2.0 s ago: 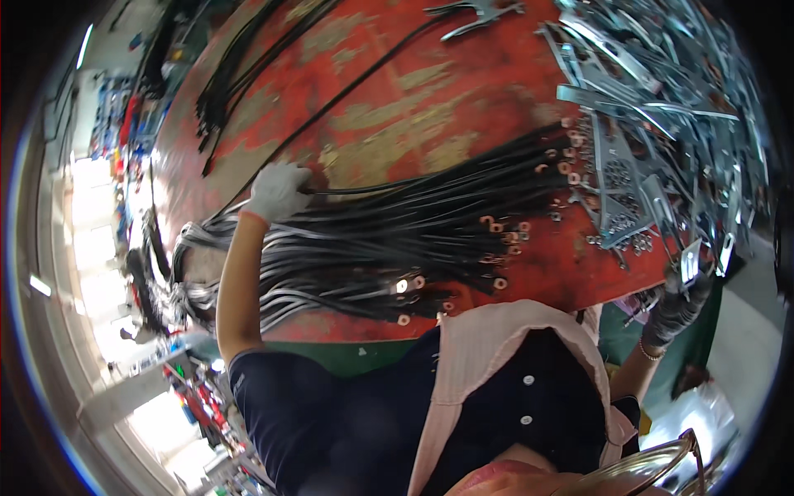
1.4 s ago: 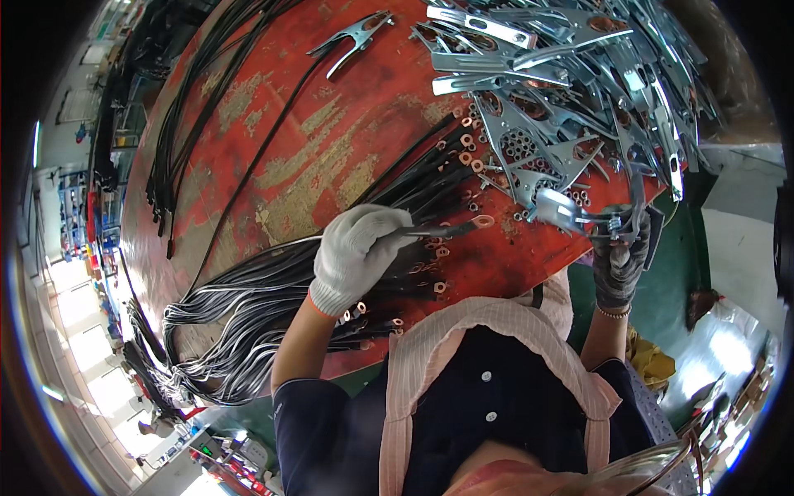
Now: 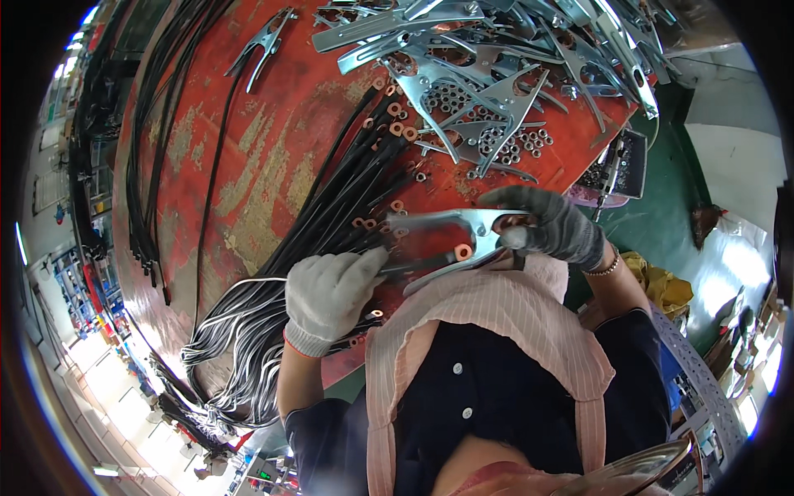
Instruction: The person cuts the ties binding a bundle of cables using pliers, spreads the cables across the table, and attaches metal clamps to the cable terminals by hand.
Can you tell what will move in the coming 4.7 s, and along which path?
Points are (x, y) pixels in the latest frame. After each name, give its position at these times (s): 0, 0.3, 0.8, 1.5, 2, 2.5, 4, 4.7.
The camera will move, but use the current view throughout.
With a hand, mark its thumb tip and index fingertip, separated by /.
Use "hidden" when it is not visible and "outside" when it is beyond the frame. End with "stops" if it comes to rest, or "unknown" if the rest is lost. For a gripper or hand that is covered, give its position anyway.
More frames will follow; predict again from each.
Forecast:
silver metal spring clamp: (471, 232) (495, 252) (392, 292) (392, 268) (398, 256) (434, 229) stops
black cable with copper lug: (395, 268) (382, 249) (383, 273) (368, 274) (266, 277) (293, 284) stops
left hand: (372, 283)/(378, 256) (373, 267)/(372, 243) (382, 303)/(380, 271) (357, 291)/(352, 267) (367, 289)/(364, 253) (417, 266)/(447, 231) (424, 264)/(455, 226) (423, 261)/(452, 227)
right hand: (502, 242)/(486, 214) (531, 268)/(533, 215) (454, 275)/(425, 249) (446, 257)/(421, 224) (455, 216)/(433, 216) (523, 195)/(522, 173) (470, 239)/(465, 214) (487, 249)/(478, 224)

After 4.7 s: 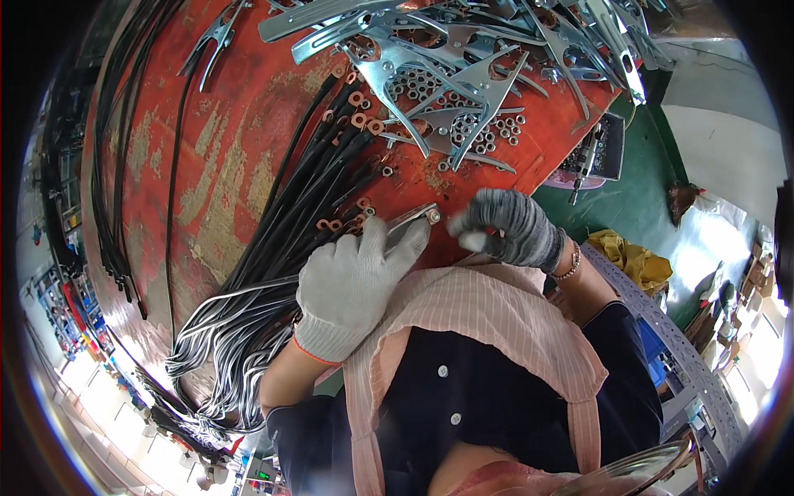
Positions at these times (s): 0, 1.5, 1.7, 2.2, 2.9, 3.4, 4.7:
silver metal spring clamp: (407, 223) (223, 44) stops
silver metal spring clamp: (486, 92) (543, 57) (551, 59) (567, 64) (586, 71) (542, 72) (394, 288)
black cable with copper lug: (267, 284) (178, 201) stops
black cable with copper lug: hidden hidden hidden (217, 298) (204, 313) (235, 261) (342, 287)
left hand: (394, 263)/(423, 225) (251, 120)/(216, 90) (235, 231)/(217, 218) (200, 314)/(196, 306) (192, 328)/(192, 324) (226, 275)/(215, 275) (353, 314)/(337, 281)
right hand: (461, 245)/(451, 219) (529, 85)/(509, 61) (530, 68)/(500, 50) (611, 116)/(596, 77) (580, 144)/(571, 113) (579, 136)/(552, 107) (450, 253)/(421, 234)

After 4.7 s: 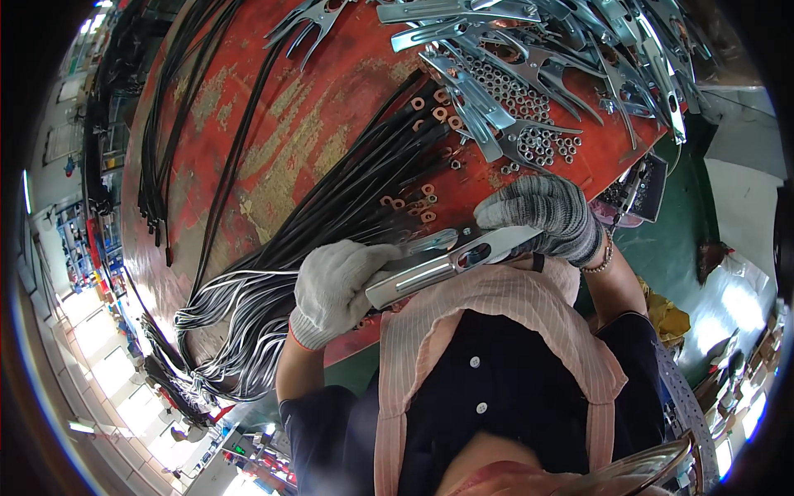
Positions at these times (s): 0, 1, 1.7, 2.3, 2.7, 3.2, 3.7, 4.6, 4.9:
silver metal spring clamp: (454, 258) (397, 259) (407, 246) (456, 224) stops
black cable with copper lug: (397, 257) (374, 264) (267, 261) (319, 266) (323, 280) (324, 272) stops
small silver hex nut: hidden hidden hidden hidden hidden (569, 197) (575, 194) (481, 221) (480, 221)
left hand: (401, 285)/(393, 251) (371, 283)/(367, 255) (380, 282)/(384, 238) (434, 263)/(461, 227) (441, 257)/(469, 228) (437, 259)/(467, 227) (440, 261)/(468, 229) (446, 258)/(467, 229) (448, 258)/(466, 230)
right hand: (502, 245)/(482, 219) (447, 251)/(422, 213) (460, 208)/(437, 206) (571, 189)/(575, 169) (560, 196)/(568, 178) (553, 196)/(563, 181) (573, 201)/(578, 184) (493, 234)/(480, 214) (492, 231)/(479, 214)

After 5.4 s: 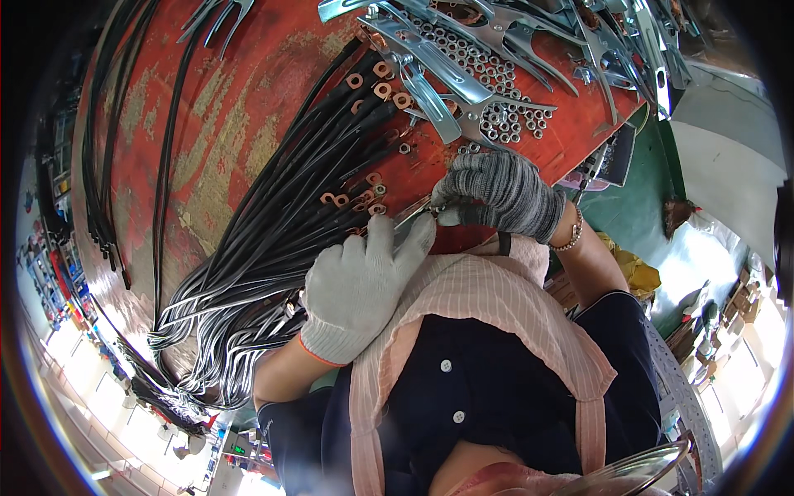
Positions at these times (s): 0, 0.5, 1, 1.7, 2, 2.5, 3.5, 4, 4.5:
silver metal spring clamp: (409, 215) (408, 216) (410, 215) (411, 213) (414, 213) (412, 218) (235, 4) (229, 19) (229, 19)
silver metal spring clamp: (478, 120) (478, 120) (478, 120) (478, 120) (478, 120) (478, 120) (516, 73) (587, 84) (545, 87)
black cable with copper lug: (273, 290) (272, 291) (271, 290) (272, 291) (274, 291) (273, 284) (176, 188) (171, 171) (171, 171)
left hand: (406, 258)/(422, 222) (407, 257)/(420, 223) (410, 259)/(420, 224) (405, 259)/(420, 223) (407, 259)/(421, 222) (402, 259)/(420, 225) (249, 17)/outside (228, 193)/(215, 180) (193, 307)/(181, 300)
right hand: (447, 219)/(436, 202) (446, 220)/(432, 203) (447, 213)/(434, 189) (452, 234)/(437, 199) (469, 242)/(454, 204) (485, 220)/(479, 173) (525, 138)/(521, 77) (579, 112)/(594, 62) (527, 120)/(544, 55)

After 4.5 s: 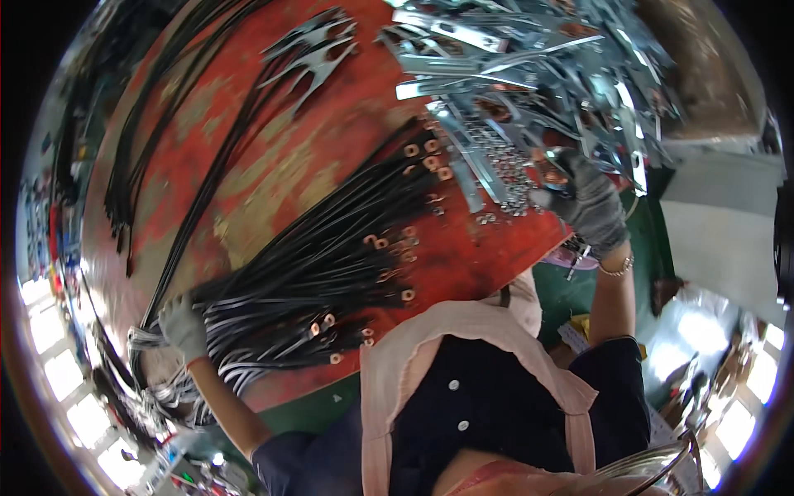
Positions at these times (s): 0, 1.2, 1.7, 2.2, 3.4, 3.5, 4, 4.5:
silver metal spring clamp: (555, 171) (500, 267) (469, 284) (406, 288) (417, 257) (432, 250) (438, 248) (443, 250)
black cable with copper lug: (217, 288) (392, 263) (389, 273) (377, 292) (265, 278) (284, 282) (293, 290) (298, 301)
left hand: (199, 306)/(190, 295) (382, 272)/(387, 257) (382, 282)/(383, 269) (381, 305)/(378, 282) (379, 293)/(387, 254) (403, 291)/(427, 252) (420, 281)/(451, 255) (426, 278)/(459, 252)
right hand: (539, 196)/(557, 147) (527, 281)/(539, 235) (505, 285)/(503, 246) (446, 284)/(435, 255) (470, 230)/(442, 232) (468, 232)/(440, 231) (536, 221)/(549, 213) (477, 260)/(477, 246)

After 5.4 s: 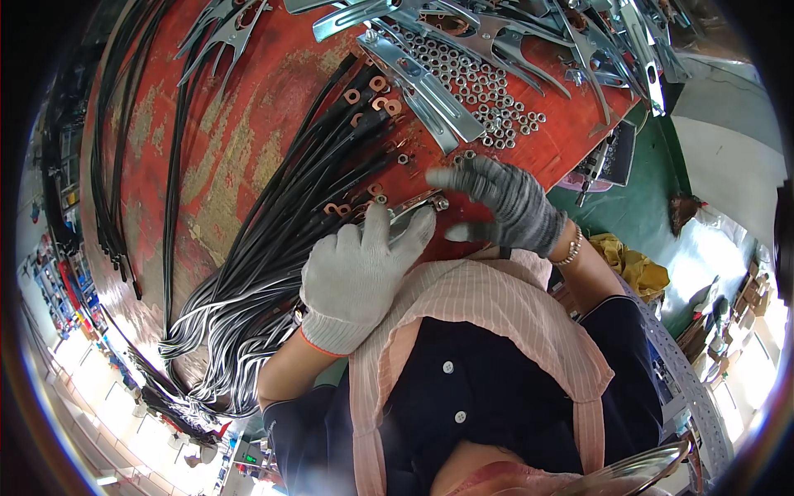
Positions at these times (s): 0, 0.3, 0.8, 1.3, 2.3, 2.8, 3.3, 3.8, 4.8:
silver metal spring clamp: (412, 210) (413, 211) (404, 212) (252, 41) (239, 52) stops
silver metal spring clamp: (422, 88) (422, 88) (422, 88) (416, 81) (519, 116) (533, 135) (532, 141) (523, 143) (477, 181)
black cable with copper lug: (270, 296) (274, 296) (268, 296) (184, 220) (202, 193) stops
black cable with copper lug: hidden hidden hidden hidden (215, 282) (218, 277) (218, 276) (220, 277) (234, 247)
left hand: (395, 249)/(431, 210) (401, 251)/(428, 213) (398, 254)/(419, 213) (252, 41)/(241, 26) (196, 296)/(194, 291) (198, 288)/(195, 281) (194, 288)/(195, 280) (203, 288)/(196, 276) (223, 257)/(211, 253)
right hand: (451, 233)/(439, 183) (472, 235)/(455, 196) (474, 174)/(470, 135) (415, 90)/(419, 39) (553, 112)/(558, 61) (568, 128)/(567, 80) (565, 137)/(571, 90) (561, 140)/(567, 87) (505, 184)/(523, 100)

